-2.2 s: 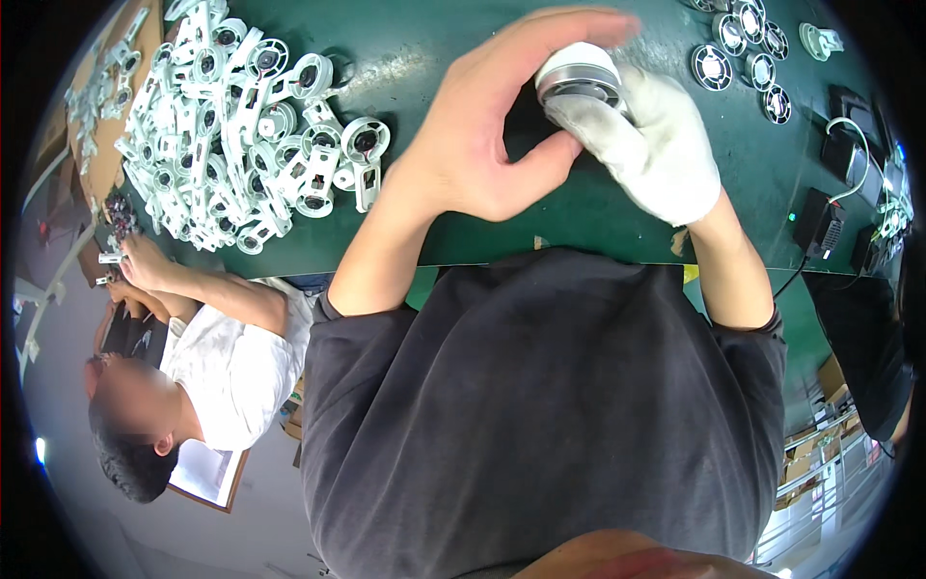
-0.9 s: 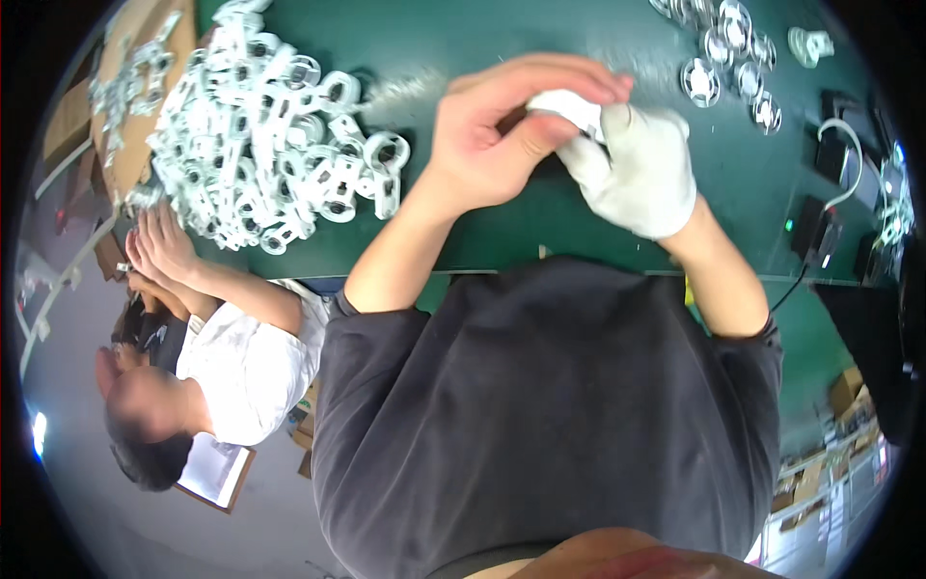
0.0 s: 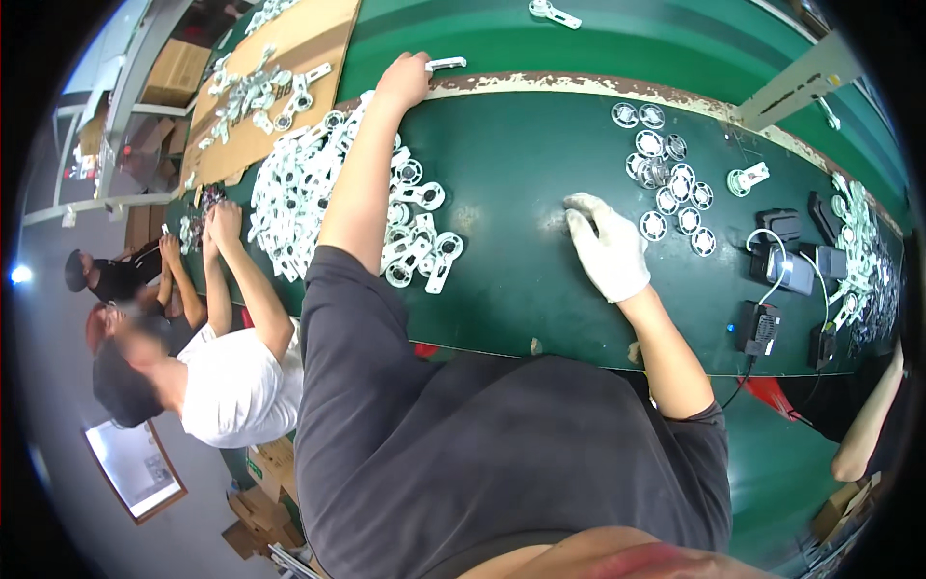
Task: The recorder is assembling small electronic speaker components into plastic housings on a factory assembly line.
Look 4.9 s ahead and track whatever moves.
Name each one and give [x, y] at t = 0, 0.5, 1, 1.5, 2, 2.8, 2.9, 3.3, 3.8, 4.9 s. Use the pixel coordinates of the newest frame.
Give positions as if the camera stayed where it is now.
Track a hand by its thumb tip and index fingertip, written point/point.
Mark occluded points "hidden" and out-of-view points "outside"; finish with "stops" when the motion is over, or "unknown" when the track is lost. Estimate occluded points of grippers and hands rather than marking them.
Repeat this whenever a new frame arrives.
white plastic housing: [441, 64] [647, 177] [717, 173] [617, 191] [623, 189] [600, 228] [597, 236] [596, 237] [580, 221] [573, 224]
round chrome grille cover: [653, 226] [625, 215] [597, 205] [570, 197] [559, 201] [571, 215] [579, 222] [577, 224] [572, 233] [564, 230]
left hand: [427, 74]/[428, 58] [609, 194]/[638, 152] [649, 237]/[647, 209] [562, 188]/[559, 186] [570, 217]/[569, 188] [579, 239]/[576, 196] [583, 246]/[583, 203] [583, 247]/[582, 205] [586, 251]/[596, 211] [583, 239]/[590, 215]
right hand: [573, 217]/[571, 200] [630, 200]/[643, 178] [691, 176]/[693, 168] [605, 204]/[619, 185] [615, 206]/[632, 187] [600, 238]/[609, 218] [598, 248]/[605, 223] [592, 249]/[599, 222] [566, 246]/[569, 229] [567, 246]/[573, 226]

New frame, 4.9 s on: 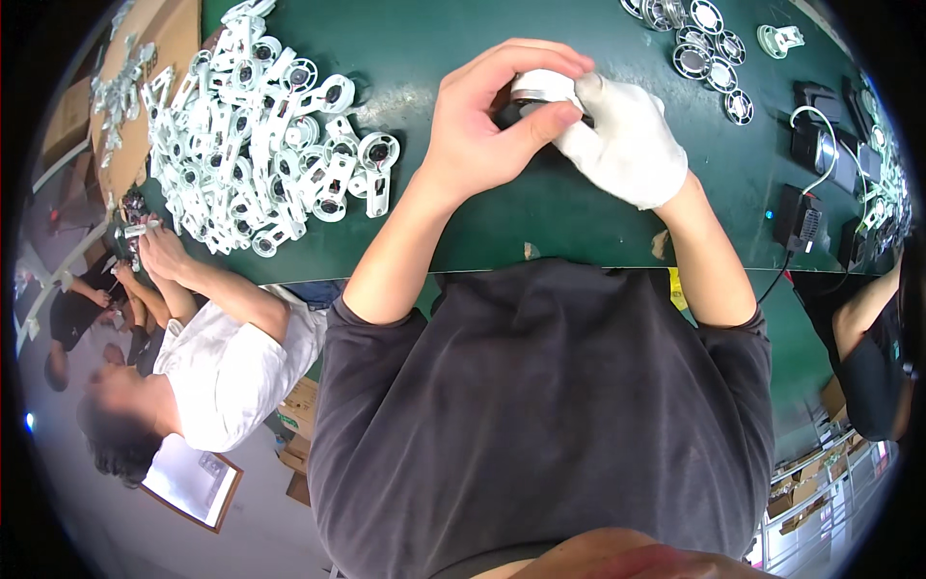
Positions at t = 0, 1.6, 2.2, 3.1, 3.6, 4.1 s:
white plastic housing: hidden hidden [349, 18] [561, 27] [606, 16] [568, 47]
round chrome grille cover: outside outside outside outside outside [516, 48]
left hand: [571, 106]/[575, 70] outside [357, 28]/outside outside outside [507, 36]/[498, 26]
right hand: [545, 118]/[549, 87] [558, 62]/[529, 55] [557, 69]/[561, 4] [555, 52]/[564, 14] [592, 35]/[606, 4] [569, 60]/[583, 28]

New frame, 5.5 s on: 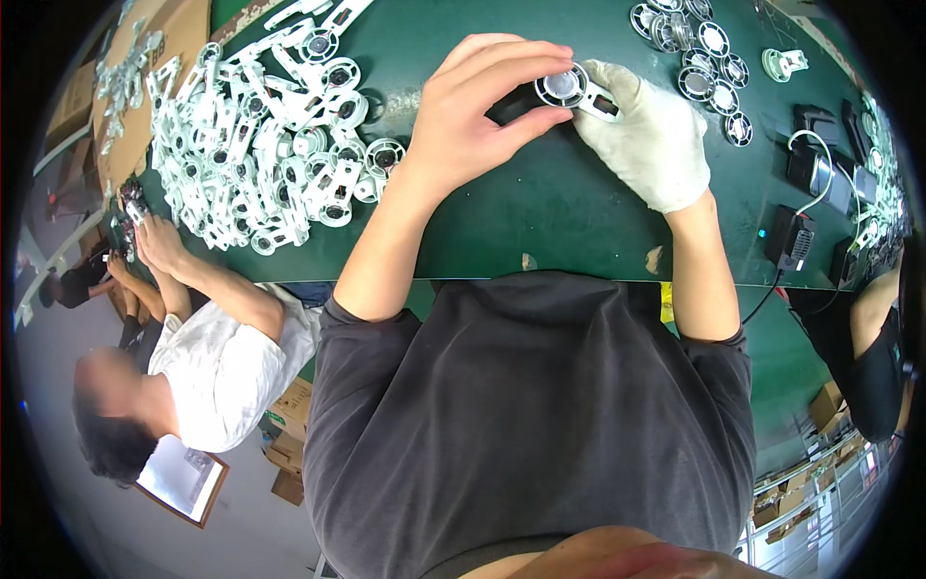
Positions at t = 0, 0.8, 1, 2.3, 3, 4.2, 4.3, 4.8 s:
white plastic housing: [587, 97] [598, 117] [583, 99] [557, 83] [592, 70] [560, 62] [513, 57] [511, 73]
round chrome grille cover: [560, 83] [578, 107] [583, 114] hidden hidden hidden hidden hidden
left hand: [555, 105]/[562, 63] [593, 128]/[602, 87] [589, 133]/[601, 72] [578, 92]/[592, 74] [618, 80]/[613, 65] [583, 68]/[578, 53] [542, 62]/[542, 48] [469, 63]/[482, 49]
right hand: [578, 105]/[585, 65] [605, 105]/[607, 121] [593, 89]/[585, 91] [563, 98]/[561, 90] [595, 81]/[594, 70] [572, 77]/[569, 70] [530, 73]/[526, 65] [489, 83]/[489, 91]

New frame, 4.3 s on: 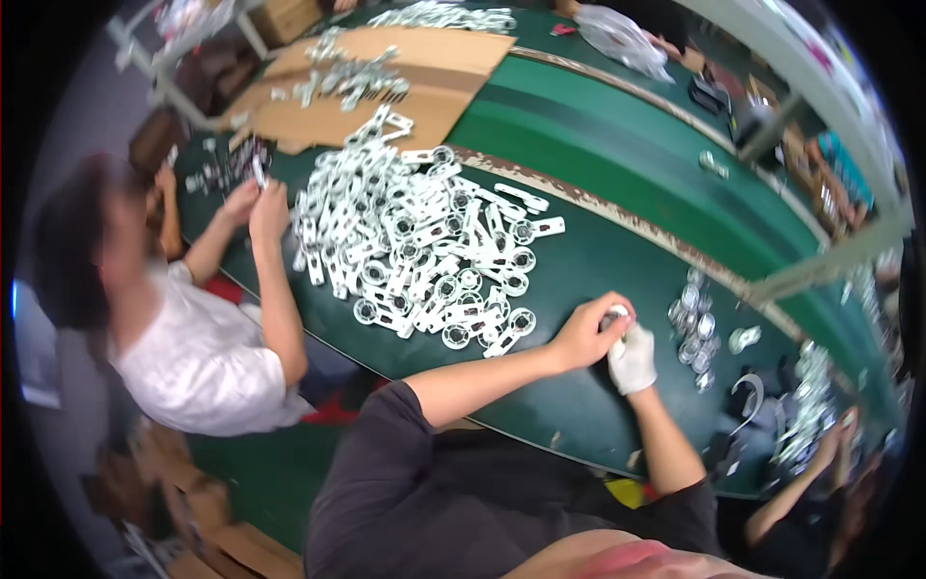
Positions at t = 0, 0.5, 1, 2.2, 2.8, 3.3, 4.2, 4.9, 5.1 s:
white plastic housing: [618, 313] [673, 342] [661, 325] [729, 229] stops
white plastic housing: [521, 197] [521, 197] [521, 197] [547, 202] [745, 331] [730, 319] [650, 362] [646, 357] [635, 354]
round chrome grille cover: hidden hidden hidden hidden [702, 327] [657, 348] [639, 351] [636, 360] [627, 359]
left hand: [626, 322]/[628, 314] [598, 304]/[601, 300] [626, 299]/[627, 296] [534, 192]/[532, 178] [697, 337]/[716, 322] [655, 359]/[668, 339] [632, 362]/[655, 330] [630, 381]/[658, 347] [635, 368]/[647, 352]
right hand: [608, 326]/[604, 321] [600, 320]/[585, 326] [608, 307]/[592, 312] [625, 311]/[623, 295] [767, 322]/[757, 305] [719, 319]/[712, 328] [645, 377]/[644, 387] [627, 362]/[620, 365] [619, 364]/[617, 357]

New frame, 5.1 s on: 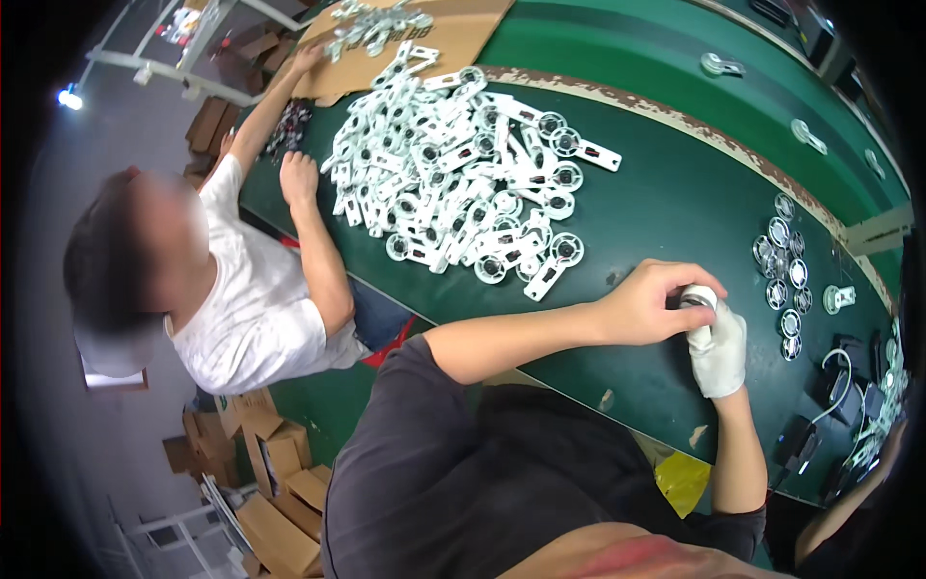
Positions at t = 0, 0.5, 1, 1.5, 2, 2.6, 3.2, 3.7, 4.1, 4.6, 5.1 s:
white plastic housing: [699, 300] [674, 293] [684, 211] hidden hidden hidden hidden hidden hidden hidden hidden
white plastic housing: [586, 149] [586, 149] [586, 149] [586, 149] [595, 161] [764, 250] [822, 254] [770, 245] [753, 245] stops
white plastic housing: hidden hidden hidden hidden hidden [615, 87] [599, 68] [589, 58] [606, 49] [622, 167] [622, 167]
round chrome grille cover: [693, 305] [689, 244] [678, 183] hidden hidden hidden hidden hidden hidden hidden hidden
round chrome grille cover: hidden hidden hidden hidden hidden hidden [734, 311] [695, 260] [695, 260] [695, 260] [698, 271]
left hand: [702, 318]/[718, 298] [675, 303]/[697, 287] [701, 174]/[690, 177] [606, 142]/[610, 125] [584, 146]/[588, 135] [747, 252]/[751, 229] [716, 322]/[732, 305] [633, 80]/[633, 63] [586, 56]/[589, 40] [669, 252]/[679, 207] [683, 274]/[698, 243]
right hand: [683, 312]/[683, 302] [659, 310]/[653, 287] [708, 265]/[726, 246] [703, 280]/[712, 254] [701, 277]/[709, 253] [747, 266]/[761, 247] [798, 258]/[795, 260] [749, 258]/[759, 248] [737, 253]/[749, 249] [732, 262]/[744, 250] [732, 267]/[747, 255]

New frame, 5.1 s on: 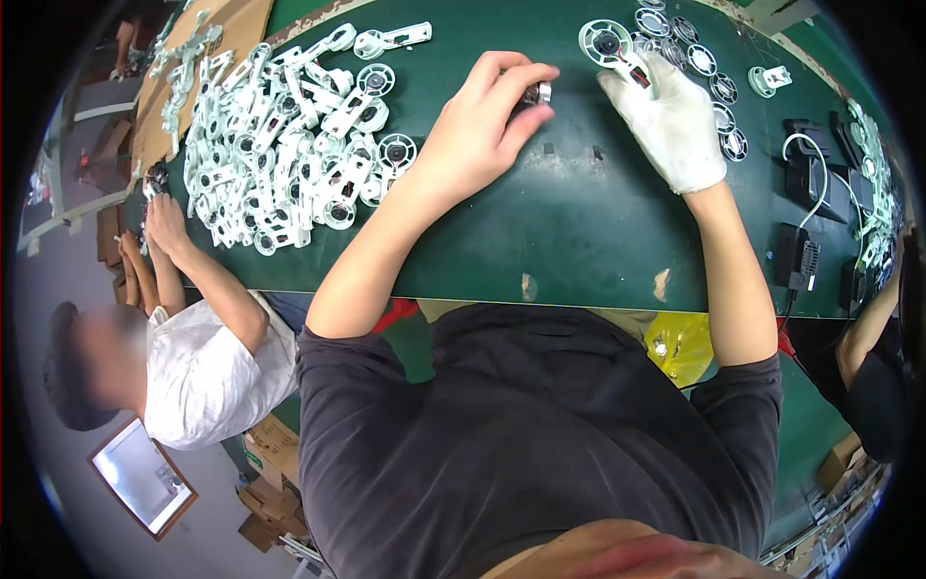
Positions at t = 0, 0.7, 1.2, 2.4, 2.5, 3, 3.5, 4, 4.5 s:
white plastic housing: [615, 51] [598, 102] [585, 128] [556, 150] [553, 150] [482, 4] hidden hidden hidden
white plastic housing: [391, 39] [391, 39] [391, 39] [391, 39] [391, 39] [391, 39] [391, 42] [652, 63] [775, 71]
round chrome grille cover: [537, 93] [534, 102] [545, 113] [533, 149] [529, 147] hidden hidden hidden hidden
left hand: [546, 112]/[546, 70] [542, 127]/[548, 83] [553, 146]/[563, 95] [568, 169]/[581, 131] [564, 167]/[578, 133] outside [371, 63]/[372, 35] [617, 35]/[593, 53] [640, 48]/[642, 20]
right hand: [607, 79]/[625, 62] [610, 117]/[615, 93] [589, 139]/[589, 110] [543, 178]/[538, 147] [541, 175]/[539, 144] [555, 114]/[564, 74] [564, 115]/[557, 95] [628, 67]/[643, 25] [721, 29]/[734, 15]

